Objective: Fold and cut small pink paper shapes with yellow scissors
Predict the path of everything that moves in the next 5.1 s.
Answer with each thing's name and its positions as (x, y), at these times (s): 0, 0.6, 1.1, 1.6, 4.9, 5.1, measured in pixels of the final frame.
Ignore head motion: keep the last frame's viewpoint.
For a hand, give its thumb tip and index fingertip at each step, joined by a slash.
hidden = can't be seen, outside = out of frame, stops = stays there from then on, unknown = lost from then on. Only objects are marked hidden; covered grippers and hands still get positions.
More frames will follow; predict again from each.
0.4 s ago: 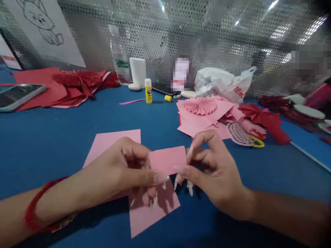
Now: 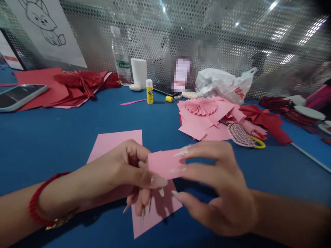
small pink paper piece: (167, 164) (168, 178) (164, 198) (153, 213) (153, 196) (148, 177)
left hand: (170, 183)/(160, 195) (172, 183)/(160, 175) (175, 183)/(160, 203) unknown
right hand: (182, 181)/(178, 175) (176, 170)/(176, 175) (166, 191)/(171, 193) (164, 226)/(177, 232) (161, 209)/(175, 219) (165, 210)/(177, 217)

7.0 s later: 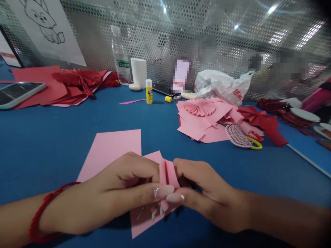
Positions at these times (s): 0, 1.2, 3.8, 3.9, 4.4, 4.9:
small pink paper piece: (169, 180) (179, 183) (184, 161) (184, 158) (166, 138) (167, 145)
left hand: (169, 189)/(161, 217) (159, 220)/(173, 187) unknown
right hand: (163, 197)/(181, 197) (184, 168)/(185, 176) (182, 154)/(193, 165) (181, 149)/(187, 156) (167, 136)/(170, 136) (175, 135)/(173, 145)

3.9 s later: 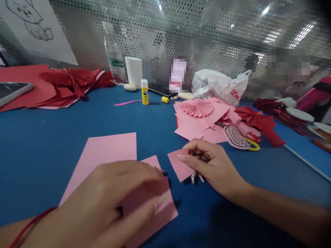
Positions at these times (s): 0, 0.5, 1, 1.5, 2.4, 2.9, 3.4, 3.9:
small pink paper piece: (182, 165) (162, 144) (163, 152) (163, 169) (165, 156) (164, 165) (167, 163) (169, 162)
right hand: (178, 156)/(185, 162) (164, 142)/(167, 142) (171, 141)/(170, 152) (152, 160)/(171, 163) (162, 144)/(168, 166) (157, 151)/(172, 163) (161, 149)/(174, 161) (160, 144)/(177, 159)

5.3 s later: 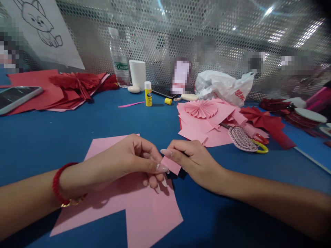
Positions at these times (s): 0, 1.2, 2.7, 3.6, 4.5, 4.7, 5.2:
small pink paper piece: (171, 165) (171, 169) (170, 168) (171, 168) (172, 173) (172, 171) (172, 170)
left hand: (169, 169)/(162, 175) (167, 171)/(162, 178) (172, 174)/(169, 179) (171, 173)/(168, 179) (168, 177)/(163, 181) (171, 176)/(166, 183) (173, 172)/(167, 181)
right hand: (162, 150)/(178, 164) (161, 156)/(164, 168) (165, 156)/(165, 171) (165, 154)/(179, 165) (158, 155)/(181, 167) (158, 154)/(186, 166) (164, 151)/(175, 166)

